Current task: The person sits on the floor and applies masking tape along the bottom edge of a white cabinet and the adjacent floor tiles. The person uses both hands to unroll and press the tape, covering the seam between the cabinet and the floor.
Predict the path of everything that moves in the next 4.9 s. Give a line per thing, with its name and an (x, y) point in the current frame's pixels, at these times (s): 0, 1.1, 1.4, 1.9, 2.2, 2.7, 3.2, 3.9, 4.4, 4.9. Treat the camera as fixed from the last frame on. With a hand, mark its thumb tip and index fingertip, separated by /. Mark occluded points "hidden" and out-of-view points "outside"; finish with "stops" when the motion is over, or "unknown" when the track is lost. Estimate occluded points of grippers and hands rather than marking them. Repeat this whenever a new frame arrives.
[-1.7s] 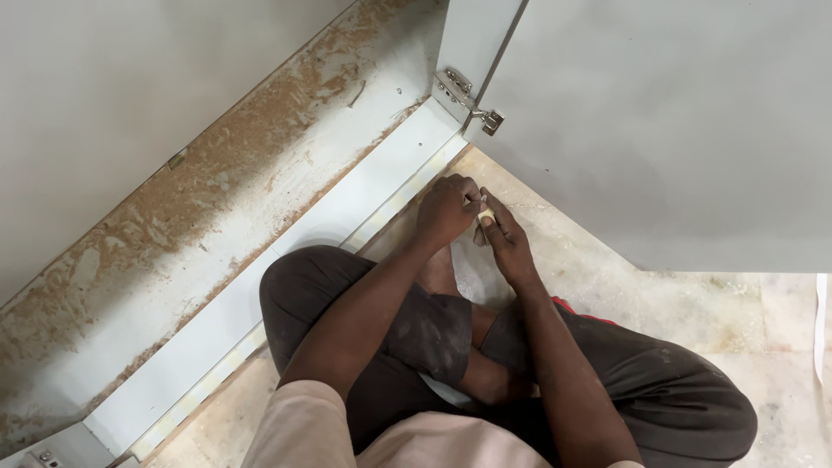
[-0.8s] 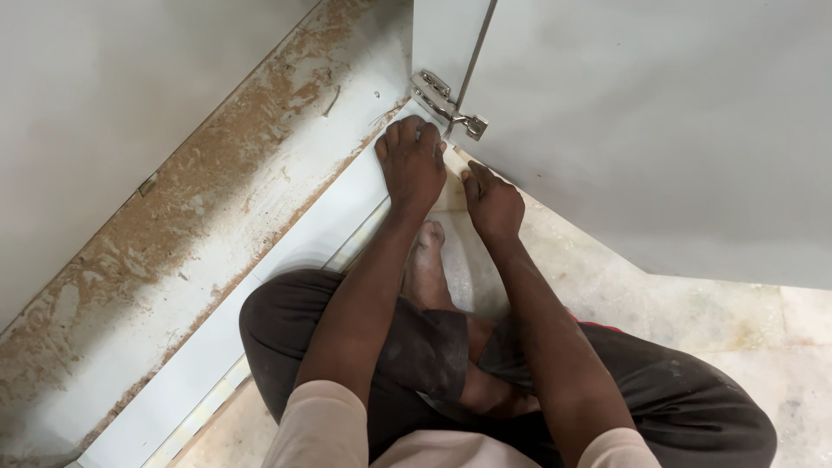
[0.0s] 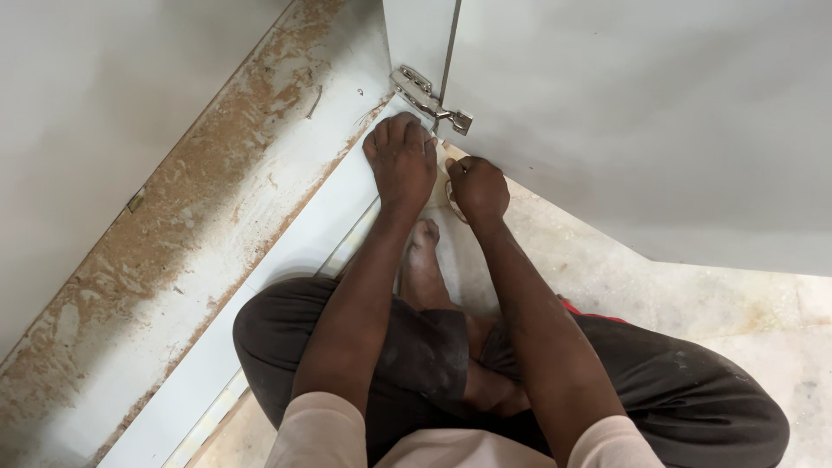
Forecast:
roll of cream masking tape: (456, 198) (447, 187) hidden hidden hidden (447, 179) hidden hidden hidden hidden
left hand: (432, 144)/(425, 136) (430, 141)/(426, 131) (436, 150)/(423, 131) (431, 175)/(445, 152) (432, 177)/(440, 154) (437, 151)/(432, 138) (430, 143)/(426, 131) (435, 142)/(423, 127) (426, 138)/(416, 120) (436, 160)/(433, 138)
right hand: (449, 162)/(454, 176) (443, 155)/(451, 167) (443, 155)/(451, 166) (445, 162)/(452, 165) (443, 160)/(453, 168) (449, 158)/(449, 174) (443, 146)/(447, 165) stops

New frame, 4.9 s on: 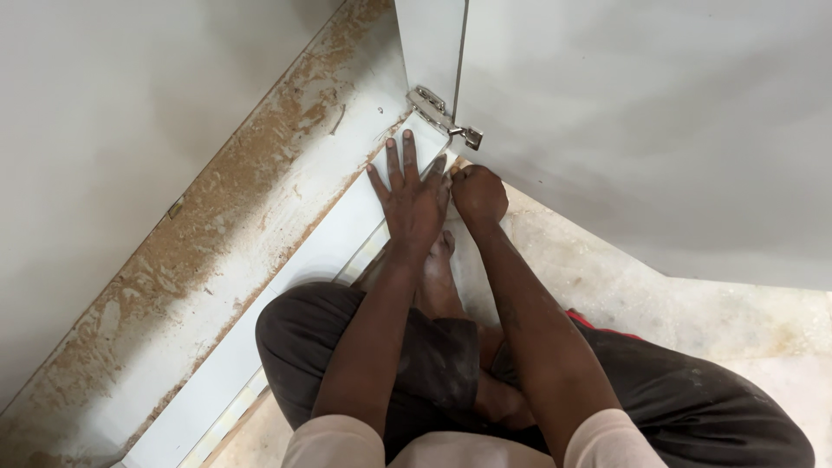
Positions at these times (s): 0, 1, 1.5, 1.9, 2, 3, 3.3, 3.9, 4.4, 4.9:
roll of cream masking tape: hidden hidden (462, 214) (454, 209) (455, 210) (447, 220) (479, 253) (481, 288) stops
left hand: (444, 181)/(441, 161) (454, 165)/(435, 158) (450, 161)/(428, 148) (437, 157)/(427, 149) (434, 157)/(427, 150) (429, 159)/(424, 155) (428, 161)/(421, 154) (436, 199)/(436, 167) (428, 196)/(433, 166) (431, 186)/(408, 151)
right hand: (455, 169)/(457, 183) (456, 172)/(457, 186) (457, 180)/(453, 185) (449, 175)/(450, 187) (449, 174)/(450, 188) (451, 188)/(447, 192) (498, 223)/(489, 226) (492, 257)/(483, 257) stops

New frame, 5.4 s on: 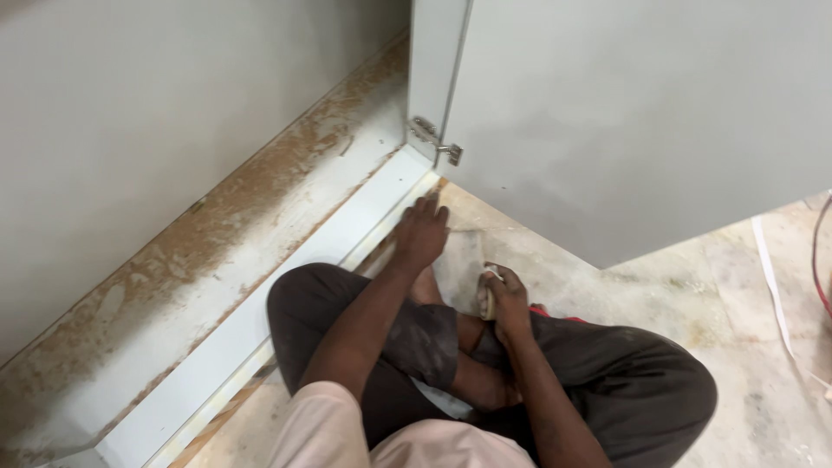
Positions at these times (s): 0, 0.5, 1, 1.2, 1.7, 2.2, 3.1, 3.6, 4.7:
roll of cream masking tape: (486, 296) (497, 303) (495, 301) (501, 302) (535, 297) outside (812, 199) (686, 255) (664, 246)
cabinet door with white inside and marble-patterned front: (630, 120) (630, 120) (630, 120) (630, 120) (630, 120) (630, 120) (676, 119) (657, 150) (392, 76)
left hand: (445, 228)/(442, 211) (450, 231)/(448, 214) (451, 241)/(443, 238) (464, 243)/(462, 247) (474, 277)/(471, 262) (530, 307)/(541, 278) (486, 226)/(477, 179) (562, 330)/(567, 283) (382, 273)/(353, 256)
right hand: (487, 275)/(484, 266) (499, 280)/(494, 278) (497, 279)/(495, 276) (498, 282)/(497, 281) (527, 287)/(535, 277) outside (767, 188)/(808, 167) (628, 262)/(664, 236) (643, 247)/(660, 214)

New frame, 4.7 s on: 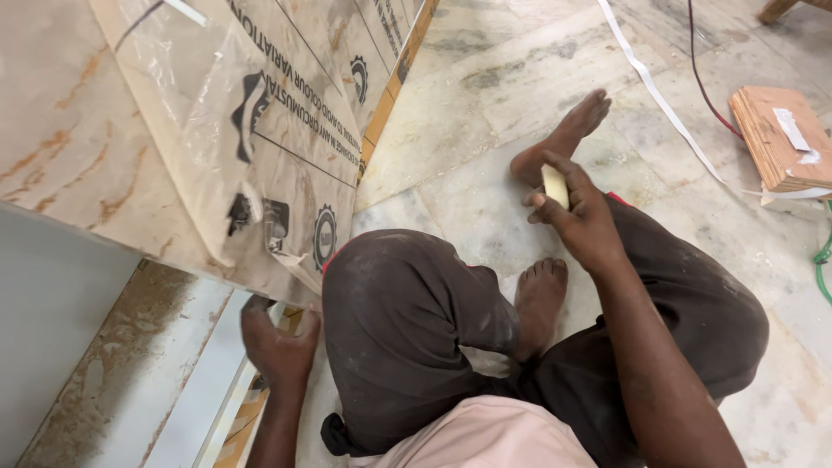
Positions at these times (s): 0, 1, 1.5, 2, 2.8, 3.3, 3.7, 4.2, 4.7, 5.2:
roll of cream masking tape: (555, 189) (500, 202) (378, 235) (396, 241) (423, 209) (440, 197) (427, 216) (423, 227) (447, 239) (473, 168)
cabinet door with white inside and marble-patterned front: (221, 117) (179, 252) (365, 171) stops
left hand: (311, 307)/(273, 304) (250, 329)/(238, 351) (332, 365)/(330, 334) (365, 287)/(345, 261) (396, 172)/(377, 169) (367, 260)/(349, 242) (322, 361)/(305, 338) (291, 446)/(275, 416) outside (382, 363)/(361, 352)
right hand: (535, 198)/(543, 157) (484, 218)/(479, 206) (367, 232)/(357, 221) (387, 234)/(383, 227) (414, 199)/(411, 194) (431, 180)/(428, 173) (417, 202)/(412, 194) (413, 211)/(408, 204) (438, 252)/(454, 215) (455, 197)/(480, 142)

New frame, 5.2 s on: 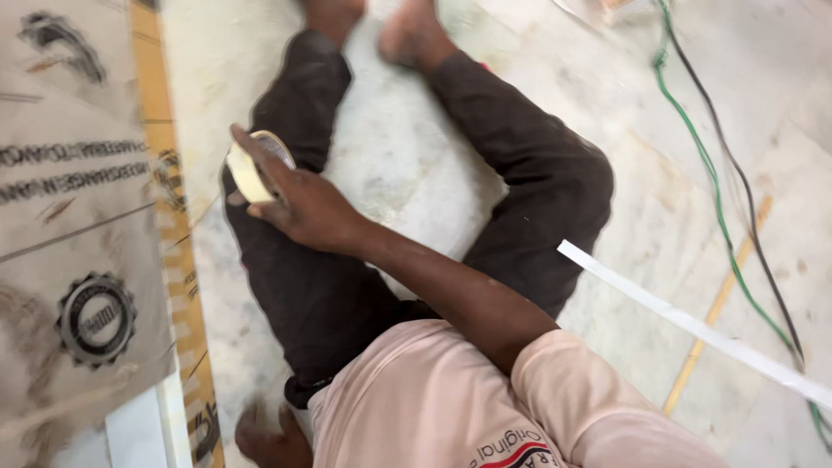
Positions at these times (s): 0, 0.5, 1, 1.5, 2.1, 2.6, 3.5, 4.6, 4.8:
roll of cream masking tape: (257, 166) (312, 159) (339, 146) (390, 128) (415, 136) (408, 127) (412, 119) (443, 112) (440, 111)
left hand: (286, 397)/(256, 397) (318, 257)/(310, 245) (262, 262)/(276, 267) (371, 245)/(367, 237) (524, 125)/(523, 109) (520, 146)/(521, 130) (518, 151)/(519, 135) (539, 124)/(534, 117) (534, 125)/(534, 116)
right hand: (254, 214)/(247, 127) (301, 201)/(302, 114) (324, 189)/(317, 113) (359, 171)/(368, 91) (381, 184)/(367, 150) (382, 181)/(366, 146) (382, 172)/(374, 139) (412, 164)/(404, 131) (412, 164)/(404, 134)

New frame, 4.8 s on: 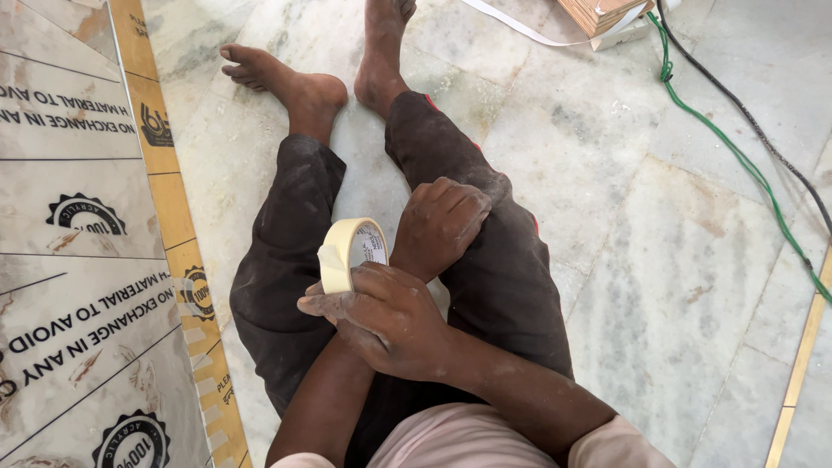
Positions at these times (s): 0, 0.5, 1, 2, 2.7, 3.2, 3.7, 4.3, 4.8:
roll of cream masking tape: (352, 257) (358, 256) (357, 257) (337, 306) hidden hidden hidden hidden (231, 300)
left hand: (484, 213)/(480, 207) (468, 208)/(471, 203) (485, 215)/(479, 210) (272, 345)/(270, 350) outside outside outside outside (156, 452)/(168, 454)
right hand: (334, 319)/(309, 303) (339, 313)/(315, 296) (339, 316)/(313, 297) (333, 348)/(324, 279) outside outside outside outside (251, 319)/(245, 321)

